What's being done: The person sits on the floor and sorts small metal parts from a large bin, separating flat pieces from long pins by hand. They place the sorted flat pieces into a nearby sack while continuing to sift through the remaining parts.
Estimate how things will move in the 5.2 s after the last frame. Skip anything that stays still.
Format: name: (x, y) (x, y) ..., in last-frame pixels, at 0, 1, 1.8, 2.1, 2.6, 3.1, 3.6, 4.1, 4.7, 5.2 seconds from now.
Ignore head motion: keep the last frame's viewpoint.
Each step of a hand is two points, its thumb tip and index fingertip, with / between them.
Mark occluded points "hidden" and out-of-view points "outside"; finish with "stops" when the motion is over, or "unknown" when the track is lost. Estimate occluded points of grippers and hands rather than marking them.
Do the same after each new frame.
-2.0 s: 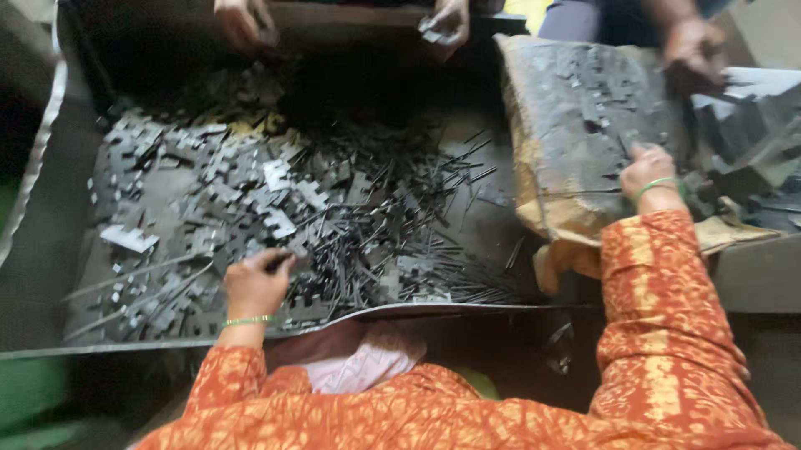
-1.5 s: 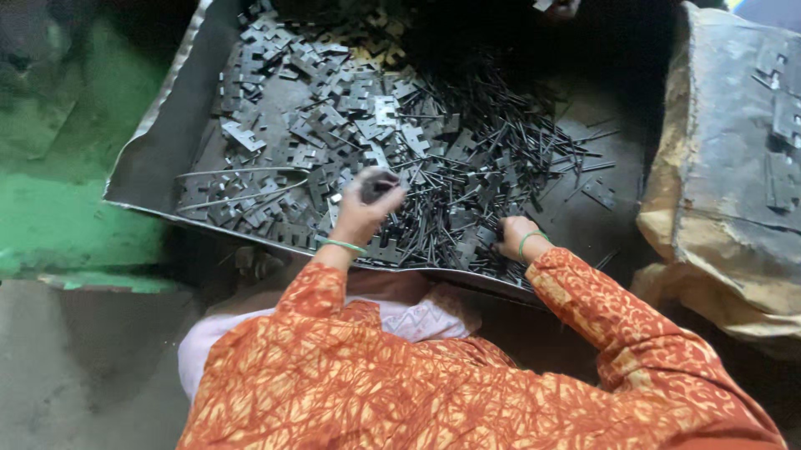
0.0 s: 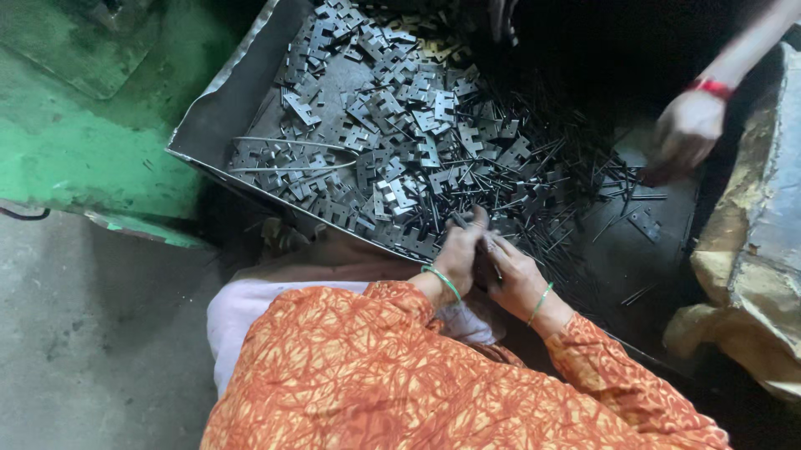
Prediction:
notched metal hinge plate: (483, 256) outside hidden hidden hidden hidden hidden hidden hidden hidden
notched metal hinge plate: hidden hidden (518, 247) (546, 236) (563, 226) (501, 223) outside outside outside hidden
notched metal hinge plate: hidden hidden hidden hidden (401, 181) (488, 223) hidden hidden hidden hidden
notched metal hinge plate: hidden hidden hidden hidden hidden hidden hidden (543, 201) (554, 217) (552, 194)
notched metal hinge plate: hidden hidden hidden hidden hidden hidden hidden (470, 200) (437, 186) (410, 175)
left hand: (478, 208)/(488, 226) (398, 202)/(404, 189) (468, 248)/(461, 239) (453, 232)/(450, 229) (428, 177)/(426, 179) (503, 225)/(494, 210) (398, 210)/(397, 201) (457, 191)/(455, 182) (454, 197)/(452, 201) (413, 147)/(421, 150)
right hand: (482, 264)/(478, 230) outside (505, 262)/(511, 242) (570, 231)/(563, 226) (566, 209)/(561, 199) (512, 240)/(509, 210) outside (532, 223)/(544, 185) (551, 209)/(550, 200) (555, 196)/(559, 173)

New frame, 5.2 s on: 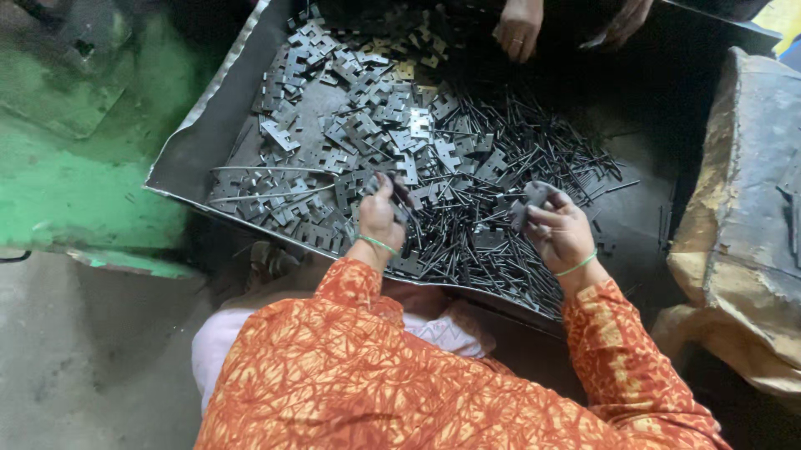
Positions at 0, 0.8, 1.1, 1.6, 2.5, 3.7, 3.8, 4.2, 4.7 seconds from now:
notched metal hinge plate: (531, 204) (648, 195) outside hidden hidden hidden hidden hidden hidden
notched metal hinge plate: hidden hidden (417, 224) (489, 265) (479, 242) (520, 223) (548, 225) outside (793, 234)
notched metal hinge plate: hidden hidden hidden hidden hidden hidden hidden (426, 194) (402, 180)
left hand: (391, 167)/(400, 169) (411, 251)/(409, 254) (423, 241)/(422, 227) (490, 264)/(489, 250) (413, 252)/(402, 236) (440, 188)/(420, 175) (428, 188)/(412, 169) (436, 208)/(411, 190) (405, 196)/(397, 186)
right hand: (533, 206)/(536, 183) (649, 217)/(650, 189) outside (485, 279)/(473, 255) (468, 251)/(476, 234) (525, 242)/(518, 225) (556, 244)/(551, 224) outside (498, 245)/(487, 229)

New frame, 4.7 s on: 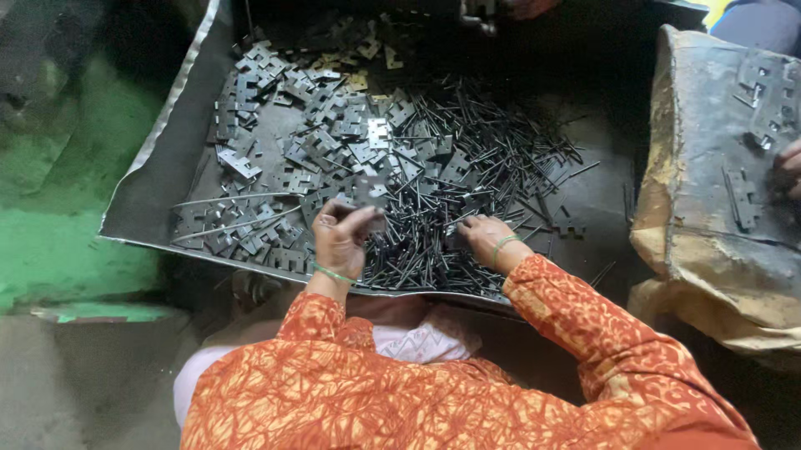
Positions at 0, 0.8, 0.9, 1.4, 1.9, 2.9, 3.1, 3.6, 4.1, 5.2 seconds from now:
notched metal hinge plate: (365, 194) (533, 218) (527, 215) (486, 206) (481, 235) (757, 191) (751, 202) (751, 202) (751, 202) hidden
notched metal hinge plate: hidden hidden hidden hidden hidden hidden hidden (490, 206) (530, 201) (768, 164)
left hand: (371, 210)/(362, 200) (412, 197)/(396, 182) (414, 203)/(402, 193) (380, 207)/(385, 197) (411, 213)/(398, 205) (395, 238)/(395, 231) (373, 198)/(370, 191) (402, 210)/(402, 198) (389, 176)/(390, 178) (364, 238)/(367, 229)
right hand: (473, 243)/(461, 228) (544, 214)/(524, 197) (524, 227)/(510, 202) (488, 221)/(488, 192) (494, 235)/(481, 216) (732, 202)/(743, 174) (514, 220)/(489, 193) (487, 214)/(479, 207) (538, 192)/(518, 180) (733, 167)/(743, 145)

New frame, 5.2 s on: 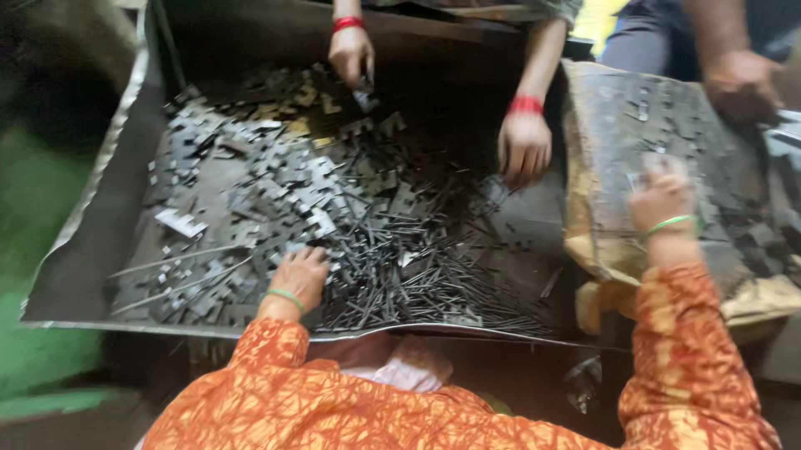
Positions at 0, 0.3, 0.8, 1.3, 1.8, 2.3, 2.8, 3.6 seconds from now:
notched metal hinge plate: (661, 169) (659, 203) (659, 203) (659, 203) hidden hidden hidden hidden
notched metal hinge plate: hidden hidden (425, 233) (439, 259) (424, 228) (466, 211) (641, 138) (633, 163)
left hand: (321, 280)/(323, 270) (360, 263)/(356, 254) (293, 205)/(295, 209) (359, 272)/(358, 257) (323, 220)/(328, 219) (336, 259)/(337, 255) (350, 278)/(339, 262) (367, 278)/(352, 271)
right hand: (636, 174)/(640, 155) (429, 226)/(407, 204) (429, 238)/(415, 227) (444, 242)/(439, 240) (431, 228)/(426, 203) (479, 231)/(474, 203) (633, 157)/(648, 122) (408, 230)/(427, 207)

